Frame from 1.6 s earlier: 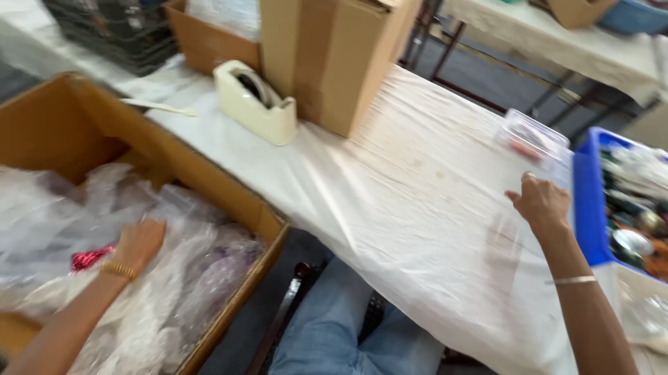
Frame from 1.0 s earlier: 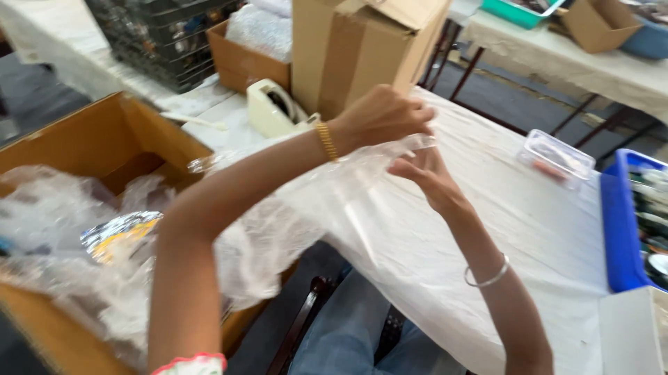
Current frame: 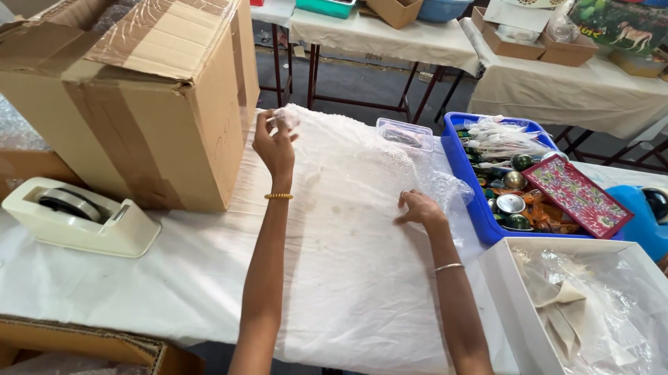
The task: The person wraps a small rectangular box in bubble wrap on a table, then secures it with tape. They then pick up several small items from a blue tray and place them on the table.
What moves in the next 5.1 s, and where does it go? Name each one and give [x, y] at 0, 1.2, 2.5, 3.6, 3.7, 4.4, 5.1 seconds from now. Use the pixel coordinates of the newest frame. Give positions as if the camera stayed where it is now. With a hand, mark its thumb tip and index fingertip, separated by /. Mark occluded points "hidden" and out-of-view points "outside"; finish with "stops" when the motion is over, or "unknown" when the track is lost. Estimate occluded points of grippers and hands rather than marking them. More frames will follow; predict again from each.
bubble wrap sheet: [371, 161] [413, 219] [365, 229] [370, 211] [363, 202] [356, 209] [350, 204]
left hand: [282, 115]/[284, 114] [230, 160]/[240, 164] [336, 237]/[315, 180] [315, 186]/[308, 165] [333, 202]/[303, 151] [324, 236]/[303, 181] [321, 236]/[302, 183]
right hand: [396, 221]/[403, 204] [539, 210]/[540, 204] [394, 228]/[428, 193] [414, 199]/[433, 179] [400, 223]/[430, 179] [427, 231]/[428, 198] [418, 231]/[426, 197]

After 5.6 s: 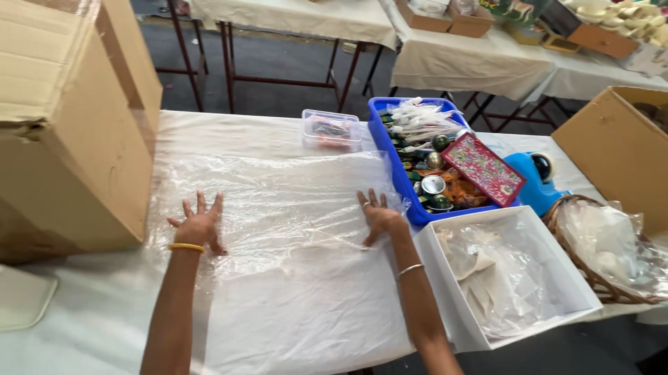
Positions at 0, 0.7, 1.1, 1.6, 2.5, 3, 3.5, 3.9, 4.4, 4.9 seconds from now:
bubble wrap sheet: [280, 214] [267, 217] [267, 217] [267, 217] [265, 218] [274, 219] [289, 221] [268, 235] [264, 228] [266, 228]
small clear plastic box: [331, 131] [320, 128] [319, 137] [310, 109] [292, 201] [302, 203] [309, 214] [305, 220] [315, 219] [315, 219]
left hand: [231, 253]/[218, 193] [314, 274]/[307, 224] [317, 273]/[309, 224] [315, 267]/[305, 226] [296, 217]/[269, 174] [291, 237]/[287, 183] [287, 245]/[296, 196] [298, 230]/[298, 202] [279, 206]/[271, 180] [267, 233]/[266, 220]
right hand: [365, 247]/[362, 191] [313, 149]/[328, 117] [317, 151]/[335, 153] [336, 117]/[338, 114] [375, 194]/[393, 185] [362, 184]/[373, 181] [402, 170]/[398, 173] [358, 177]/[331, 161] [351, 180]/[359, 162] [328, 159]/[330, 150]

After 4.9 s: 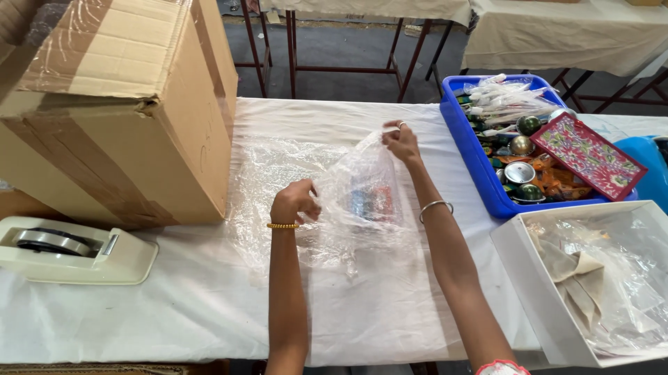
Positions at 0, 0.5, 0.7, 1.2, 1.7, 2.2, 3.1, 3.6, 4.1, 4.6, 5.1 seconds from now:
left hand: [320, 206]/[318, 195] [388, 211]/[386, 207] [377, 179]/[372, 173] [316, 161]/[310, 165] [346, 159]/[338, 160] [352, 167]/[340, 146] outside outside/[512, 357] outside/[434, 372] [269, 217]/[227, 203] [262, 197]/[251, 204]
right hand: [383, 136]/[386, 127] [382, 165]/[385, 161] [376, 168]/[376, 157] [360, 183]/[367, 147] [341, 181]/[378, 143] [344, 193]/[375, 150] [341, 191]/[366, 146] [347, 193]/[375, 151] [345, 200]/[371, 152] [340, 195]/[366, 151] [343, 201]/[331, 187]

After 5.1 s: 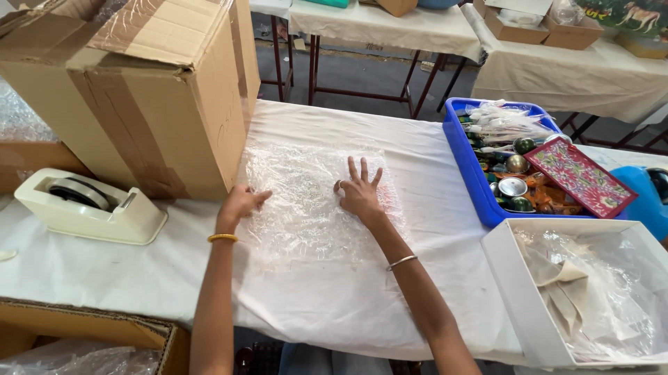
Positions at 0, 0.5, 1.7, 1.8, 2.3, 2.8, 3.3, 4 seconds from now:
bubble wrap sheet: [313, 203] [345, 203] [363, 218] [363, 219] [370, 218] [373, 217] [373, 223] [363, 226]
small clear plastic box: [376, 194] [376, 194] [371, 207] [372, 208] [381, 216] [380, 214] [377, 214] [362, 229]
left hand: [271, 194]/[260, 200] [356, 153]/[358, 150] [391, 167]/[391, 160] [389, 168]/[391, 163] [394, 173]/[397, 178] [402, 187]/[404, 146] [374, 201]/[372, 172] [359, 214]/[352, 177]
right hand: [346, 205]/[336, 191] [335, 203]/[340, 180] [386, 186]/[379, 185] [391, 186]/[382, 185] [393, 185]/[401, 184] [396, 200]/[398, 204] [374, 207]/[391, 200] [365, 229]/[380, 200]

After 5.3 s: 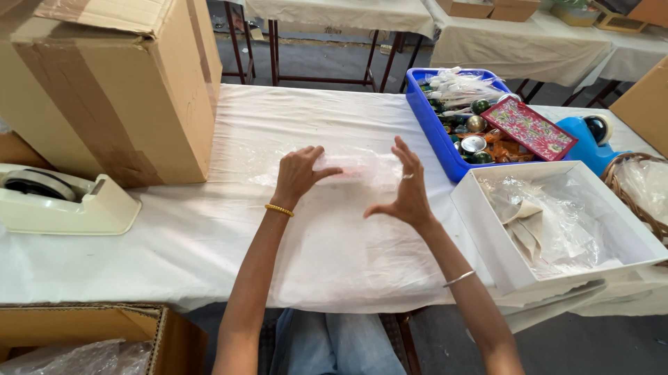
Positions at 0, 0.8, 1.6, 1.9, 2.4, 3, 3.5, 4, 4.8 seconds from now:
bubble wrap sheet: [339, 169] [337, 170] [335, 172] [330, 171] [332, 171] [325, 164] [326, 161] [331, 165] [313, 149]
small clear plastic box: [342, 169] [342, 172] [337, 167] [336, 166] [332, 170] [325, 164] [327, 160] [332, 165] [311, 147]
left hand: [340, 172]/[318, 161] [331, 151]/[318, 163] [334, 179]/[326, 177] [336, 180]/[317, 180] [322, 162]/[307, 167] [311, 152]/[287, 158] [331, 132]/[314, 109] [326, 180]/[313, 148] [312, 156]/[286, 146]
right hand: [362, 215]/[394, 148] [386, 151]/[411, 135] [350, 199]/[354, 179] [354, 178]/[356, 171] [342, 155]/[359, 164] [338, 152]/[350, 155] [339, 149]/[350, 154] [344, 151]/[353, 159] [355, 152]/[368, 142]

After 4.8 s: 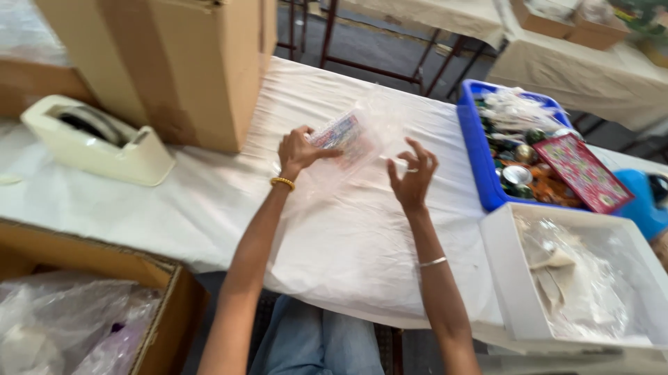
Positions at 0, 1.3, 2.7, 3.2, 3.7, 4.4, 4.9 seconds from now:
bubble wrap sheet: [342, 146] [335, 133] [329, 133] [313, 145] [314, 149] [317, 154] [318, 156]
small clear plastic box: [340, 144] [332, 133] [327, 134] [314, 140] [318, 142] [318, 147] [323, 149]
cream tape dispenser: [98, 142] [167, 155] stops
strip of clear tape: hidden hidden [232, 157] [330, 128] [319, 139] [315, 136] [320, 134]
left hand: [340, 153]/[316, 137] [329, 147]/[307, 135] [265, 138]/[281, 128] [317, 147]/[299, 140] [317, 148]/[301, 138] [317, 154]/[302, 137] [317, 158]/[302, 137]
right hand: [386, 159]/[400, 151] [181, 178]/[196, 143] [245, 138]/[248, 155] [330, 118]/[336, 130] [323, 148]/[329, 139] [322, 139]/[320, 119] [320, 134]/[320, 103]

